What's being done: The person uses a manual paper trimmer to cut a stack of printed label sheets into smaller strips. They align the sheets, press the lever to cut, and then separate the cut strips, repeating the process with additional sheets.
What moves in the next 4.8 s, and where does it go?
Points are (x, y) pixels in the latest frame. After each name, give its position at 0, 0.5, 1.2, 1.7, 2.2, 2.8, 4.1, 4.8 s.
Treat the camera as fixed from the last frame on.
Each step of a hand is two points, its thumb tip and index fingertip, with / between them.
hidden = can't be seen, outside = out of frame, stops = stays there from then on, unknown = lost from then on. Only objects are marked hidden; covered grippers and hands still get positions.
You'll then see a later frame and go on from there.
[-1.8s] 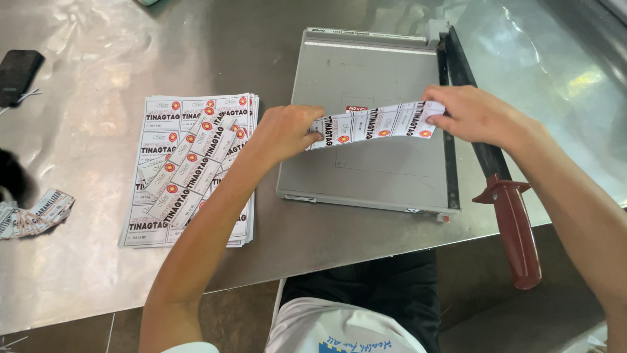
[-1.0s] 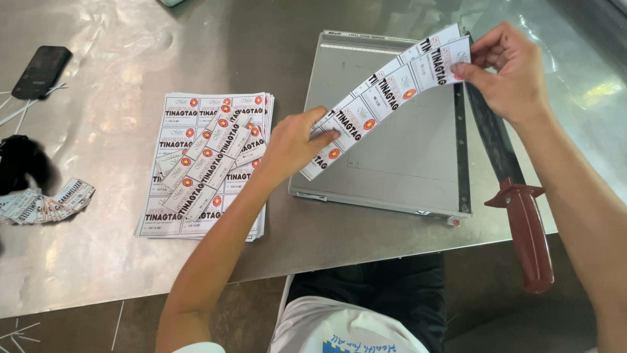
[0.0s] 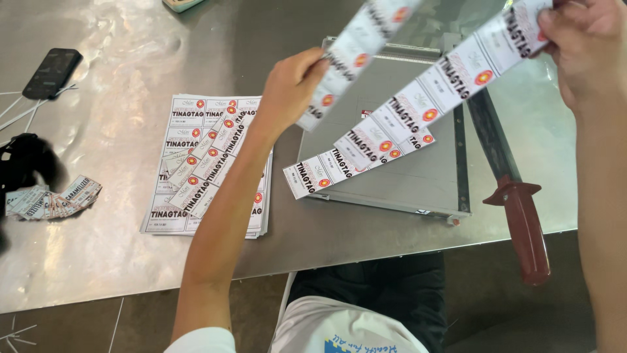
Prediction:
trimmer blade arm with red handle: (503, 165) (503, 165) (503, 165) (503, 165) (503, 165) (503, 165) (503, 165) (524, 144)
bunch of printed label strips: (446, 84) (425, 75) (382, 95) (379, 102) (378, 102) (375, 104) (386, 101) (397, 100)
left hand: (326, 60)/(325, 58) (382, 86)/(378, 95) (331, 102)/(342, 88) (333, 106)/(348, 90) (337, 95)/(348, 92) (345, 96)/(351, 95) (356, 100)/(354, 94) (371, 92)/(368, 83)
right hand: (546, 24)/(545, 9) (518, 4)/outside (457, 80)/(449, 65) (445, 98)/(440, 91) (440, 98)/(444, 97) (447, 104)/(446, 101) (453, 103)/(450, 89) (567, 218)/(567, 194)

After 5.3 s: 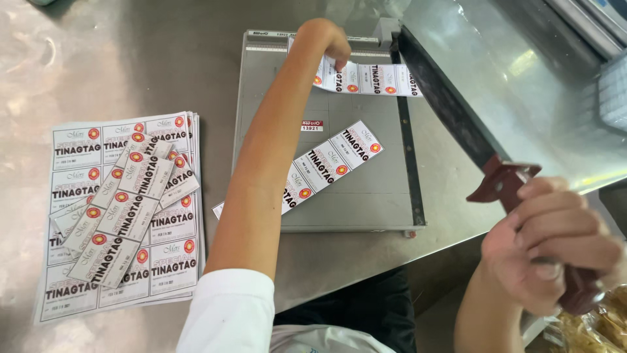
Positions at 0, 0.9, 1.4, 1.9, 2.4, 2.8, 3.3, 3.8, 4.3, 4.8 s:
trimmer blade arm with red handle: (492, 163) (475, 173) (463, 183) (450, 187) (435, 190) (509, 149) (481, 180) (470, 182) (469, 181) (457, 184)
bunch of printed label strips: (361, 77) (369, 68) (368, 72) (368, 73) (352, 71) (375, 85) (388, 75) (387, 70) stops
left hand: (336, 70)/(335, 57) (340, 59)/(336, 53) (341, 63)/(333, 61) (339, 66)/(333, 62) (341, 66)/(332, 65) (350, 74)/(345, 67) (378, 66)/(380, 61) (380, 61)/(382, 56) stops
right hand: (539, 252)/(549, 250) (510, 266)/(510, 258) (484, 279)/(485, 272) (459, 284)/(464, 280) (446, 290)/(446, 281) (601, 248)/(579, 241) (540, 276)/(534, 265) (511, 284)/(507, 274) (507, 284)/(503, 275) (478, 287)/(478, 280)

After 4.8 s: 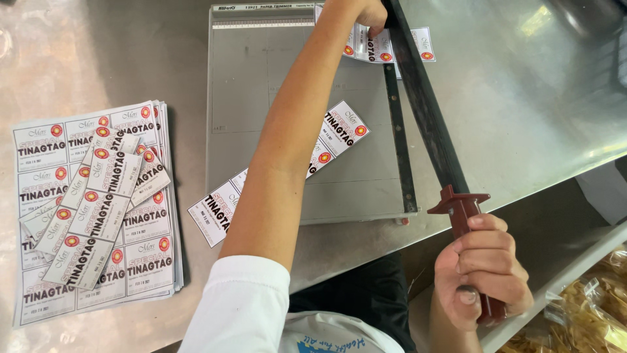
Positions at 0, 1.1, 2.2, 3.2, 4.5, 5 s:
trimmer blade arm with red handle: (449, 173) (435, 183) (431, 167) (441, 188) (473, 163) (465, 170)
bunch of printed label strips: (379, 44) (354, 122) (370, 107) (376, 58) (390, 43) (390, 44)
left hand: (369, 36)/(370, 30) (370, 111)/(379, 100) (310, 103)/(305, 98) (340, 68)/(339, 70) (359, 36)/(359, 40) (360, 36)/(359, 42)
right hand: (467, 289)/(469, 278) (430, 232)/(467, 199) (429, 116)/(437, 109) (469, 274)/(481, 230) (519, 288)/(509, 257) (491, 298)/(488, 266)

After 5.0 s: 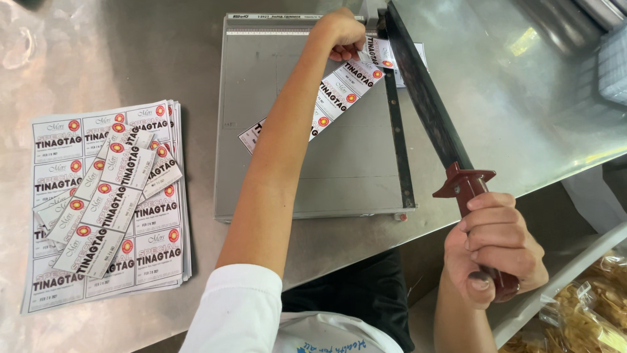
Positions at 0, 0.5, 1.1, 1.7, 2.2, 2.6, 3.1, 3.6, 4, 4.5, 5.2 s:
trimmer blade arm with red handle: (454, 159) (441, 161) (434, 165) (487, 128) (487, 128) (487, 128) (475, 135) (456, 149) (453, 154) (432, 166) (473, 139)
bunch of printed label strips: (387, 54) (385, 54) (381, 53) (370, 31) hidden hidden hidden hidden hidden hidden hidden
printed label strip: (316, 105) (316, 105) (316, 105) (316, 105) (316, 105) (295, 97) (339, 53) (347, 48) (348, 49) (332, 49) (375, 59)
left hand: (359, 46)/(358, 51) (356, 43)/(356, 49) (356, 45)/(356, 49) (351, 20)/(349, 24) outside (331, 86)/(325, 81) (370, 65)/(372, 41) (373, 58)/(371, 36) (372, 59)/(373, 37) (371, 58)/(371, 38) (371, 66)/(370, 40)
right hand: (478, 277)/(477, 252) (455, 280)/(459, 258) (445, 279)/(447, 262) (616, 72)/(607, 66) (522, 9)/outside (530, 56)/(528, 31) (503, 227)/(526, 216) (487, 246)/(490, 240) (481, 251)/(483, 246) (442, 264)/(445, 260) (525, 216)/(522, 217)

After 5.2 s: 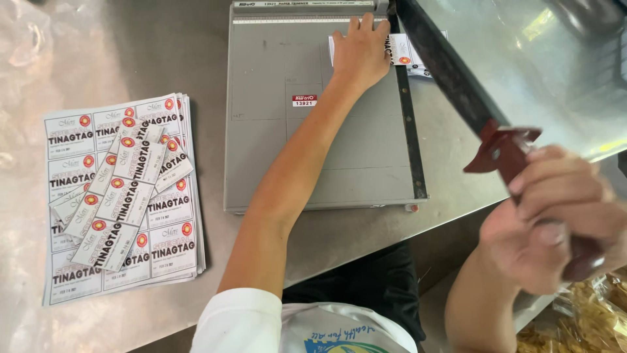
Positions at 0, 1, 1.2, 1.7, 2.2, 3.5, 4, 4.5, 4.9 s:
trimmer blade arm with red handle: (492, 135) (469, 151) (468, 153) (468, 150) (482, 144) (436, 162) stops
printed label strip: (386, 49) (379, 40) (379, 41) (361, 38) (395, 47) (385, 50) (373, 41) hidden hidden
small stack of cut labels: (422, 65) (422, 65) (422, 65) (422, 65) (422, 65) (431, 66) (437, 77) (356, 76) (342, 120)
left hand: (382, 56)/(381, 28) (376, 50)/(375, 25) (376, 49)/(374, 26) (370, 42)/(367, 18) (387, 56)/(384, 29) (375, 66)/(361, 35) (363, 64)/(357, 29) (328, 64)/(341, 55) (327, 102)/(321, 86)
right hand: (548, 219)/(544, 220) (496, 245)/(499, 242) (492, 247)/(495, 246) (516, 237)/(504, 230) (523, 228)/(528, 227) (448, 82)/(451, 60) (439, 87)/(449, 61) (377, 85)/(377, 53) (355, 122)/(347, 95)

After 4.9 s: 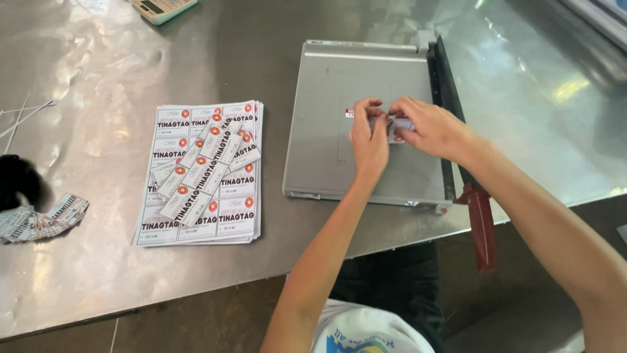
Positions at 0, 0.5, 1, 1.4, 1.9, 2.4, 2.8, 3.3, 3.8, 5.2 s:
small stack of cut labels: (394, 128) (390, 130) (136, 159) (124, 161) stops
loose bundle of label strips: (203, 172) (203, 172) (203, 172) (208, 162) (283, 116) (338, 156) (339, 145) (353, 144) (359, 155) (369, 168)
left hand: (382, 116)/(377, 105) (389, 133)/(383, 114) (140, 149)/(96, 127) (216, 189)/(181, 154) (274, 148)/(272, 124) (298, 167)/(308, 149) (337, 141)/(341, 141) (304, 156)/(289, 122) (310, 162)/(307, 137) (333, 169)/(329, 162)
right hand: (403, 134)/(398, 112) (406, 134)/(400, 122) (475, 164)/(493, 148) (466, 204)/(495, 187) (402, 211)/(444, 162) (389, 173)/(413, 125) (382, 171)/(391, 127) (398, 157)/(412, 130) (395, 168)/(408, 138) (393, 186)/(404, 175)

